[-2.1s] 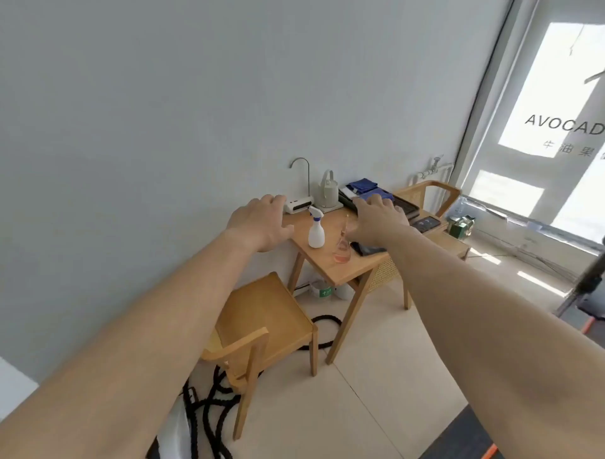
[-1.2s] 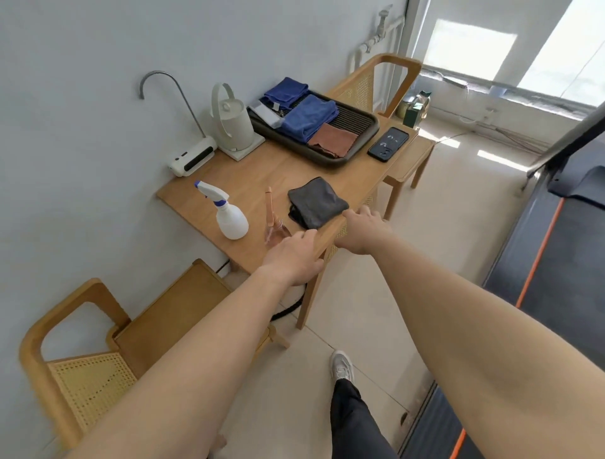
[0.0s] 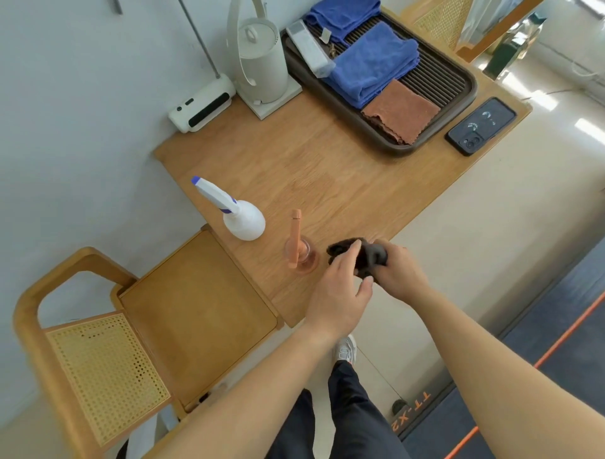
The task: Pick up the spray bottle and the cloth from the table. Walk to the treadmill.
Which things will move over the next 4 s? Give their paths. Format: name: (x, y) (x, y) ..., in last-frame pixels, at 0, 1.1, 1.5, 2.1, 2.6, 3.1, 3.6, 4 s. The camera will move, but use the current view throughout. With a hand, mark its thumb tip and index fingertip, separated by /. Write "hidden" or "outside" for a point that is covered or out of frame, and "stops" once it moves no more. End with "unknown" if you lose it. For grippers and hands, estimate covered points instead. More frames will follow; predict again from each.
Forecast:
translucent orange spray bottle: (300, 248) (324, 286) (355, 342) outside outside outside outside outside
dark gray cloth: (364, 256) (367, 275) (390, 327) outside outside outside outside outside
left hand: (366, 277)/(360, 245) (332, 255)/(335, 270) (368, 327)/(350, 295) outside outside outside outside outside
right hand: (370, 268)/(367, 263) (364, 267)/(364, 271) (389, 329)/(387, 333) outside outside outside outside outside

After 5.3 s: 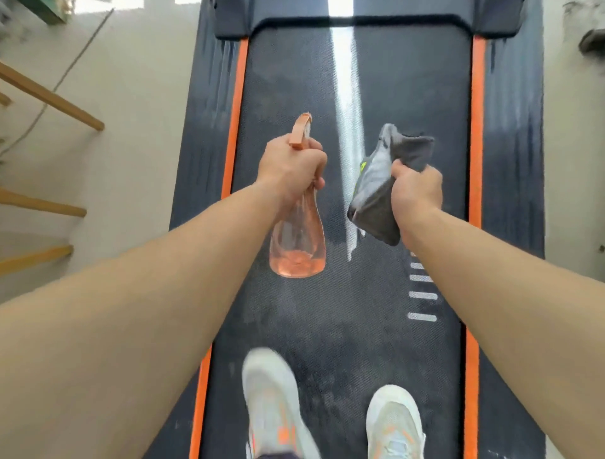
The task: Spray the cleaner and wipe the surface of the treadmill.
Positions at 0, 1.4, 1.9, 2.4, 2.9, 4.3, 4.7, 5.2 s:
translucent orange spray bottle: (298, 218) (269, 107) (263, 112) (257, 124) (240, 124) (260, 130) (295, 111) (305, 110)
dark gray cloth: (383, 185) (350, 72) (351, 72) (344, 69) (279, 39) (356, 93) (368, 103) (375, 106)
left hand: (319, 167)/(320, 156) (278, 71)/(278, 65) (271, 73)/(271, 69) (270, 81)/(268, 77) (239, 86)/(240, 74) (269, 89)/(274, 83) (310, 69)/(313, 71) (330, 73)/(329, 73)
right hand: (393, 160)/(387, 166) (340, 113)/(341, 73) (346, 113)/(341, 74) (334, 104)/(333, 72) (271, 62)/(264, 34) (342, 133)/(347, 101) (349, 139)/(359, 108) (353, 144)/(358, 107)

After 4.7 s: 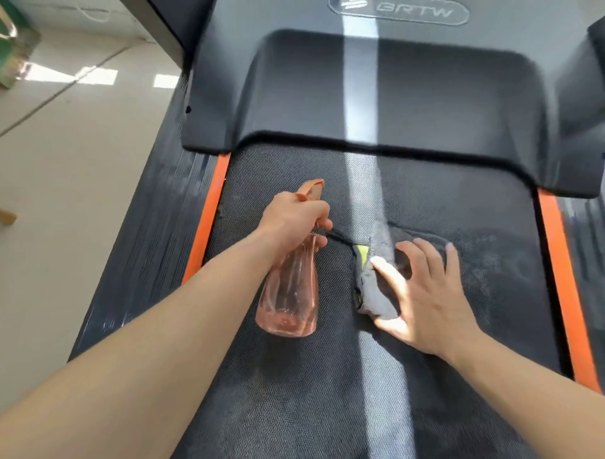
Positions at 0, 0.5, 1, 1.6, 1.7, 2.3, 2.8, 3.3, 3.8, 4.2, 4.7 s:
translucent orange spray bottle: (292, 274) (309, 277) (290, 295) (272, 283) (264, 277) (241, 290) (292, 295) (326, 289) (296, 270) (290, 273) (287, 293)
dark gray cloth: (402, 265) (413, 272) (410, 274) (380, 183) (344, 190) (334, 235) (444, 275) (446, 276) (383, 227) (362, 253) (367, 262)
left hand: (321, 217)/(324, 218) (350, 224)/(350, 226) (339, 245)/(338, 244) (307, 222)/(307, 221) (303, 217)/(300, 215) (285, 227)/(283, 223) (343, 237)/(340, 238) (383, 235)/(377, 232) (336, 213)/(337, 211) (327, 214)/(330, 211) (331, 231)/(330, 229)
right hand: (375, 319)/(385, 266) (382, 329)/(385, 266) (383, 328)/(385, 266) (339, 203)/(360, 164) (308, 221)/(316, 180) (327, 284)/(309, 232) (400, 310)/(423, 260) (403, 310)/(428, 264) (361, 267)/(357, 218) (348, 296)/(338, 245) (363, 310)/(341, 257)

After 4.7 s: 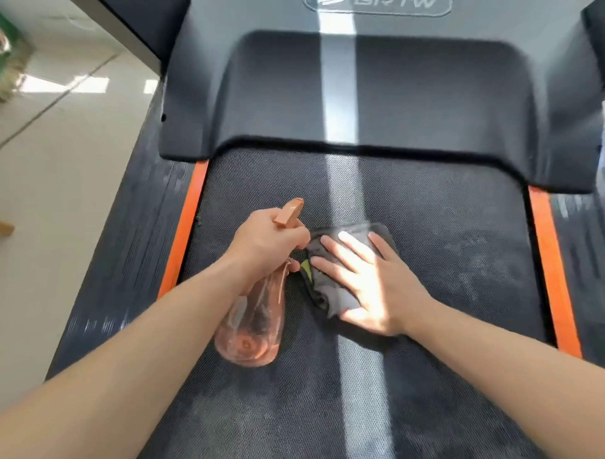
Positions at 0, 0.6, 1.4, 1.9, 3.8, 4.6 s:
translucent orange spray bottle: (260, 303) (337, 281) (360, 274) (339, 276) (354, 324) (392, 346)
dark gray cloth: (348, 267) (421, 301) (420, 304) (462, 221) (479, 244) (447, 391)
left hand: (305, 238)/(305, 236) (391, 223)/(390, 226) (425, 232)/(424, 236) (392, 227)/(392, 224) (415, 274)/(412, 270) (463, 300)/(465, 304)
right hand: (343, 317)/(322, 262) (384, 347)/(390, 282) (381, 347)/(392, 278) (413, 239)/(442, 200) (444, 274)/(453, 225) (396, 432)/(420, 357)

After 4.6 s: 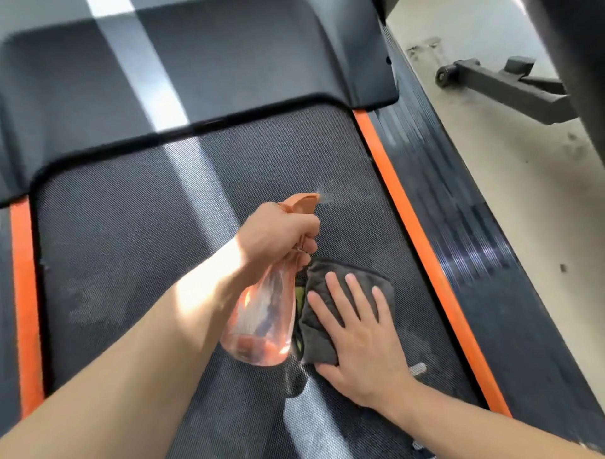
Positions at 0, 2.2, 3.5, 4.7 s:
translucent orange spray bottle: (268, 298) (225, 311) (63, 434) outside
dark gray cloth: (344, 310) (314, 212) (187, 236) (127, 361)
left hand: (315, 231)/(314, 234) (257, 243)/(256, 227) (68, 341)/(61, 343) outside
right hand: (315, 365)/(315, 294) (305, 255)/(292, 207) (170, 276)/(161, 231) (145, 418)/(105, 380)

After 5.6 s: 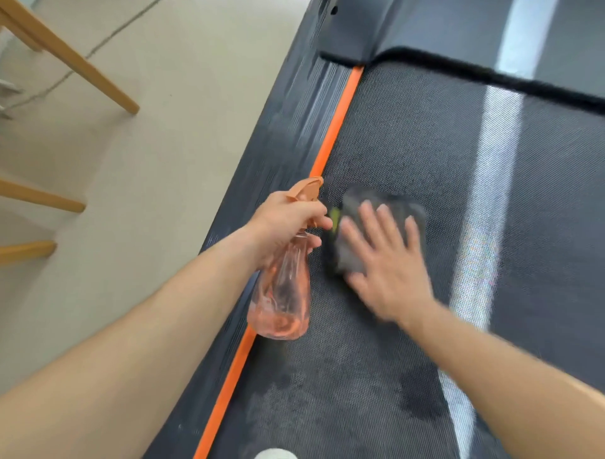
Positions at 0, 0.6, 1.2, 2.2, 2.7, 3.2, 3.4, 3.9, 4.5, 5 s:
translucent orange spray bottle: (284, 277) (283, 286) (322, 295) (438, 323) (460, 369) (486, 426) (492, 438) (462, 441) (439, 382) (452, 406)
dark gray cloth: (378, 230) (352, 303) (377, 304) (589, 350) (558, 450) outside outside outside outside outside
left hand: (323, 214)/(323, 213) (316, 231)/(322, 227) (375, 246)/(379, 240) (515, 306)/(534, 286) unknown
right hand: (351, 278)/(350, 225) (345, 353)/(325, 296) (366, 356)/(350, 297) (534, 369)/(569, 330) (501, 436)/(552, 421) outside/(547, 433) outside/(516, 446) outside/(509, 439) (550, 329)/(588, 291) (550, 335)/(583, 302)

